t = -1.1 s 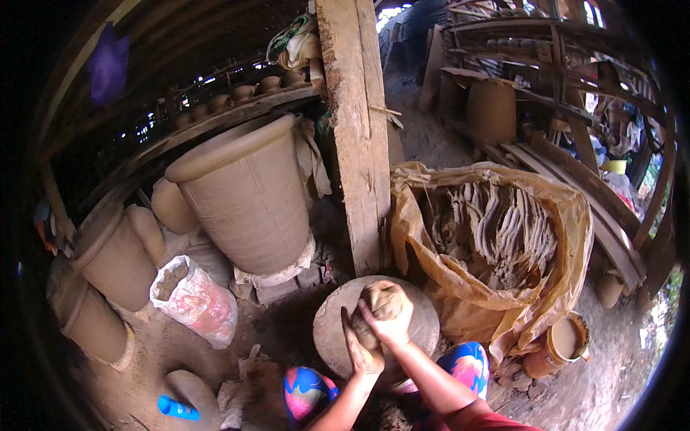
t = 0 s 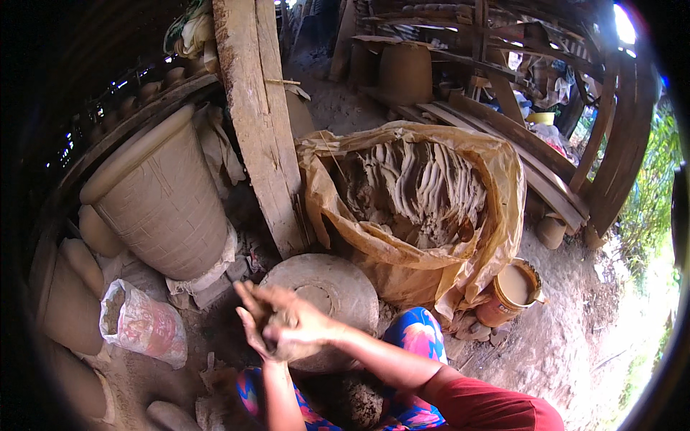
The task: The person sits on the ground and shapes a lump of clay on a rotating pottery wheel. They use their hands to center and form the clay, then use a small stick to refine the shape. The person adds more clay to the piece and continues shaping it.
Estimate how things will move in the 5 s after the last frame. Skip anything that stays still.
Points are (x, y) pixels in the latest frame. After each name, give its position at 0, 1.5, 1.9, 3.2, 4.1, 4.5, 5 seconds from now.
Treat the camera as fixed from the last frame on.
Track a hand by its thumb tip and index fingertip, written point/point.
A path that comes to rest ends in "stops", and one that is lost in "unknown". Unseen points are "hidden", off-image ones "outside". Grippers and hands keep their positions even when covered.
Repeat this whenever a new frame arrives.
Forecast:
lump of brown clay: (276, 328) (287, 337) (338, 314) (297, 388) (313, 379) (310, 381) (382, 323)
left hand: (229, 316)/(235, 289) (227, 320)/(241, 285) (133, 388)/(135, 353) (202, 407)/(206, 346) (247, 403)/(232, 343) (217, 396)/(212, 343) (181, 392)/(181, 350)
right hand: (268, 331)/(260, 300) (285, 296)/(264, 283) (352, 282)/(330, 289) (345, 353)/(313, 332) (362, 361)/(299, 354) (383, 354)/(320, 331) (439, 299)/(379, 295)

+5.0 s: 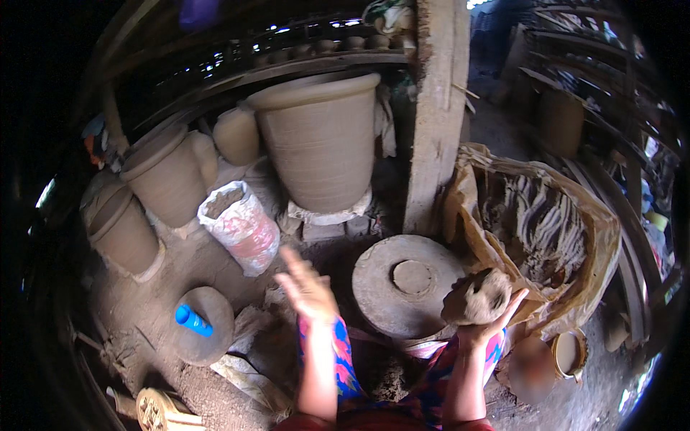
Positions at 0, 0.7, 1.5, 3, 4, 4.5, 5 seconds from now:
lump of brown clay: (478, 298) (478, 294) (414, 298) (387, 282) (387, 296) (393, 290) (420, 288)
left hand: (291, 272)/(305, 246) (303, 270)/(319, 238) (342, 287)/(369, 245) (350, 264)/(375, 241) (346, 279)/(354, 246) (350, 273)/(374, 246) (340, 274)/(352, 249)
right hand: (524, 300)/(488, 275) (510, 310)/(474, 277) (452, 321)/(438, 277) (386, 295)/(395, 259) (372, 320)/(381, 279) (394, 307)/(400, 251) (398, 282)/(403, 276)

